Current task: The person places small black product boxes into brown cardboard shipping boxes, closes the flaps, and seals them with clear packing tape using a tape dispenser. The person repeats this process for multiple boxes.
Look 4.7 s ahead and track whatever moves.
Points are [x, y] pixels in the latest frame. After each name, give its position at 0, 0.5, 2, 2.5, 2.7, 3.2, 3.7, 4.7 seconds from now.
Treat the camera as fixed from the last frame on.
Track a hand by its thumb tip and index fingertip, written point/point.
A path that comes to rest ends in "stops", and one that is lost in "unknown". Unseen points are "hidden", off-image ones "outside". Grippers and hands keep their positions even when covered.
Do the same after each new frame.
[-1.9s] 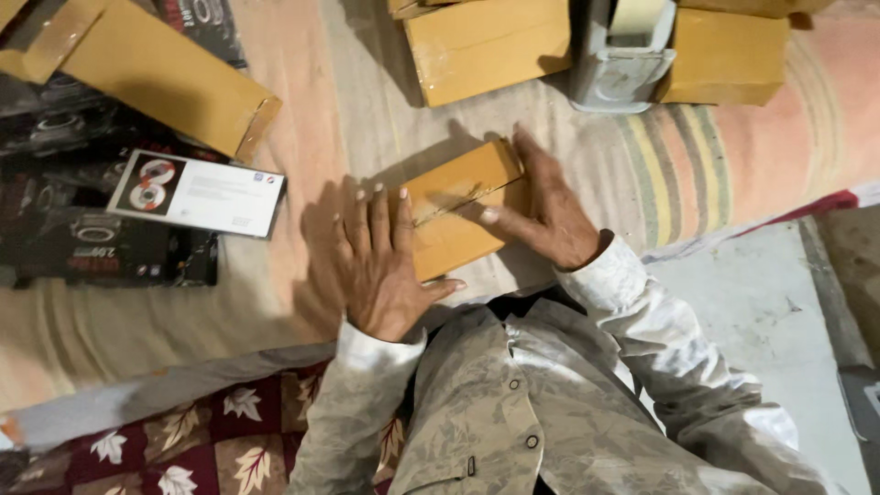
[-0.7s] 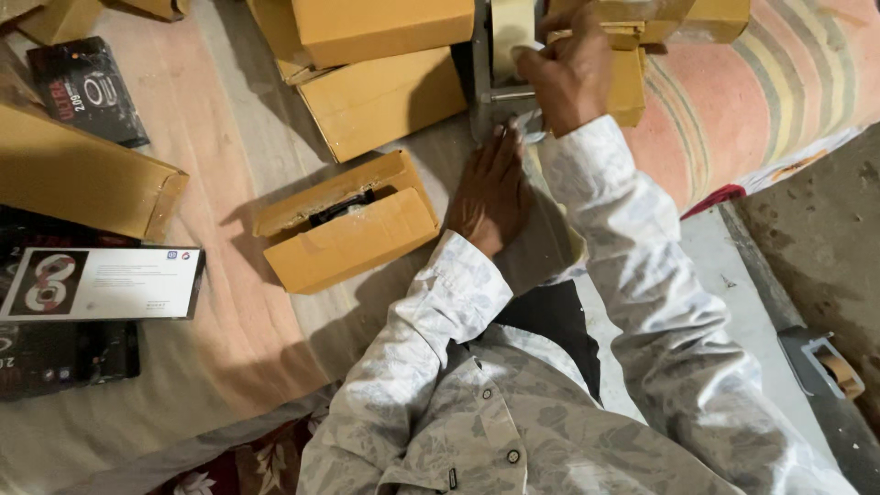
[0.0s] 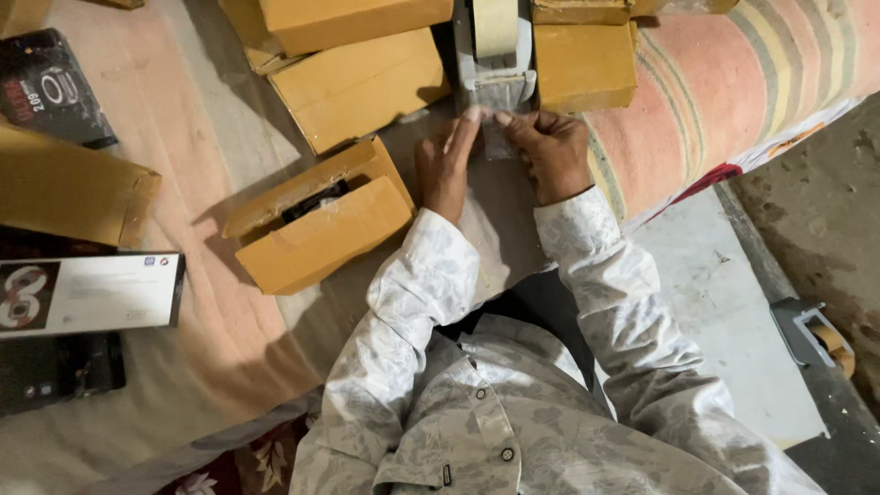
brown cardboard shipping box: [322, 220] [322, 220] [272, 259] [271, 251] [273, 253] [283, 239] [295, 239] [315, 225]
strip of clear packing tape: [496, 135] [496, 142] [297, 234] [312, 227] [329, 223] [312, 223] [312, 224] [322, 210]
left hand: [471, 125]/[480, 121] [495, 119]/[493, 125] [342, 271]/[271, 235] [341, 270]/[269, 239] [315, 263]/[263, 237] [353, 275]/[264, 229] [350, 272]/[276, 227] [287, 203]/[242, 191]
right hand: [505, 117]/[508, 135] [500, 135]/[499, 147] [307, 227]/[331, 211] [308, 236]/[342, 199] [261, 330]/[257, 226] [378, 232]/[406, 163] [316, 205]/[316, 159] [342, 173]/[364, 134]

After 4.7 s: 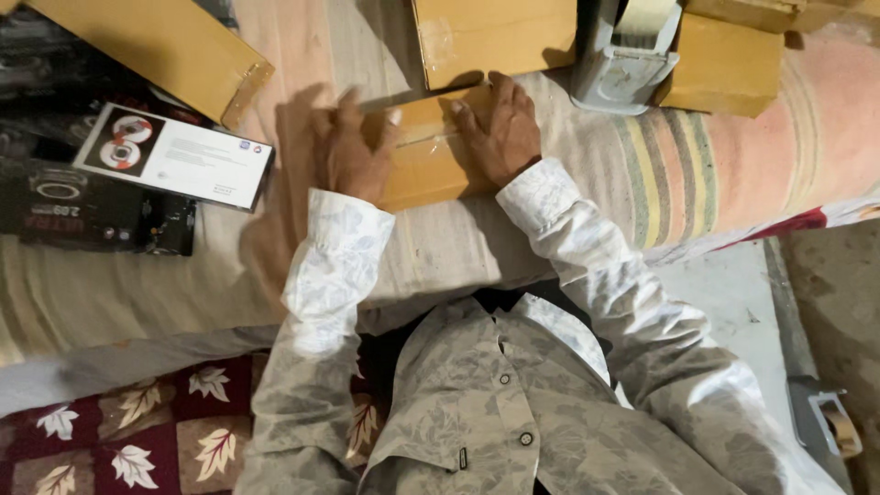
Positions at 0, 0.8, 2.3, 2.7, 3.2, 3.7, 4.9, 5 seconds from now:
brown cardboard shipping box: [432, 148] [427, 158] [451, 170] [444, 182] [440, 167] [436, 155] [444, 127] [442, 135]
strip of clear packing tape: [428, 140] [435, 162] hidden hidden hidden hidden hidden hidden
left hand: [401, 123]/[358, 99] [425, 162]/[352, 117] [409, 143]/[387, 119] [497, 124]/[466, 117] [410, 156]/[369, 118] [410, 213]/[370, 159] [419, 99]/[402, 86] [424, 111]/[401, 92]
right hand: [460, 108]/[491, 75] [469, 93]/[498, 81] [490, 109]/[494, 97] [505, 112]/[497, 117] [486, 111]/[501, 91] [407, 224]/[399, 152] [463, 195]/[504, 143] [462, 189]/[500, 141]

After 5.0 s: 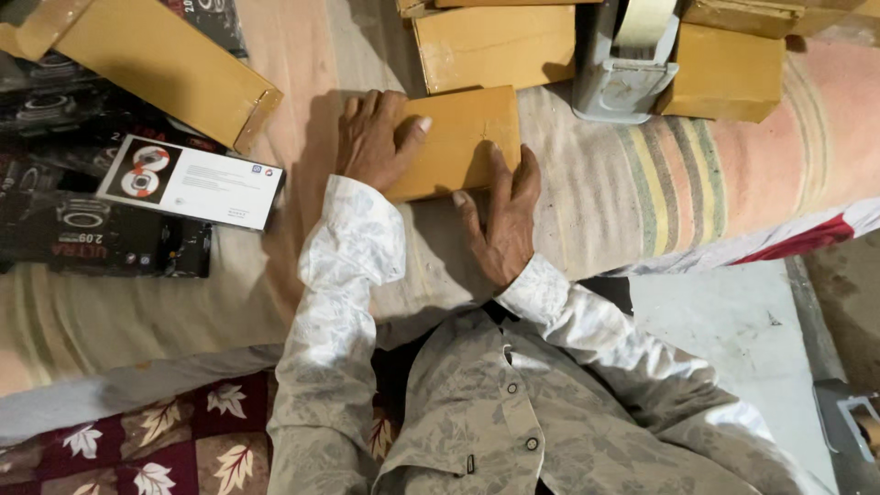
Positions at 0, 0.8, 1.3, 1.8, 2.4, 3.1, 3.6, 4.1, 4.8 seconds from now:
brown cardboard shipping box: [440, 143] [454, 134] [457, 136] [458, 145] [449, 146] [445, 169] [411, 182] [432, 175] [437, 154]
left hand: [422, 121]/[400, 104] [452, 197]/[381, 189] [426, 130]/[398, 98] [429, 100]/[419, 113] [430, 104]/[410, 113] [412, 160]/[384, 170] [413, 186]/[337, 171] [430, 104]/[402, 87] [412, 115]/[406, 115]
right hand: [461, 194]/[496, 146] [378, 154]/[352, 121] [463, 123]/[490, 79] [469, 94]/[476, 92] [453, 131]/[477, 81] [486, 149]/[513, 101] [412, 159]/[428, 99] [442, 172]/[461, 122] [423, 115]/[438, 104]

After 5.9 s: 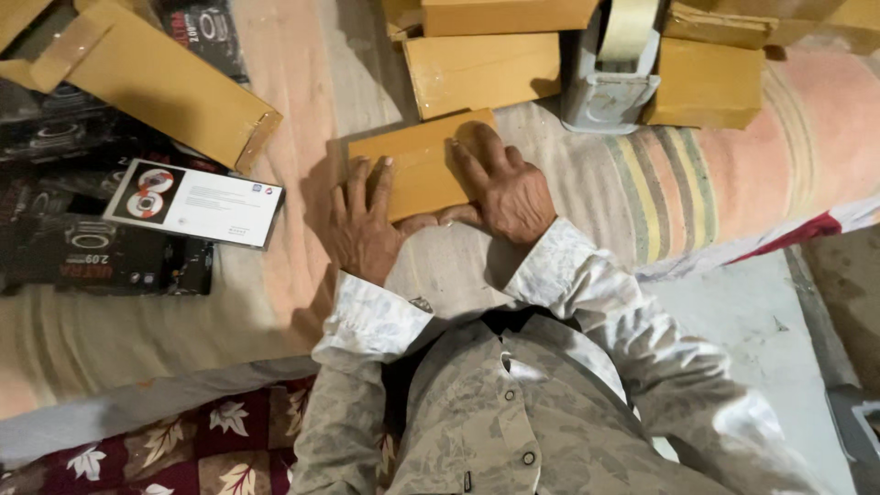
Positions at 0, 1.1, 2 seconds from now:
left hand: [430, 208]/[384, 158] [413, 159]/[370, 131] [385, 158]/[369, 134]
right hand: [443, 212]/[460, 137] [449, 146]/[474, 101] [435, 168]/[470, 108]

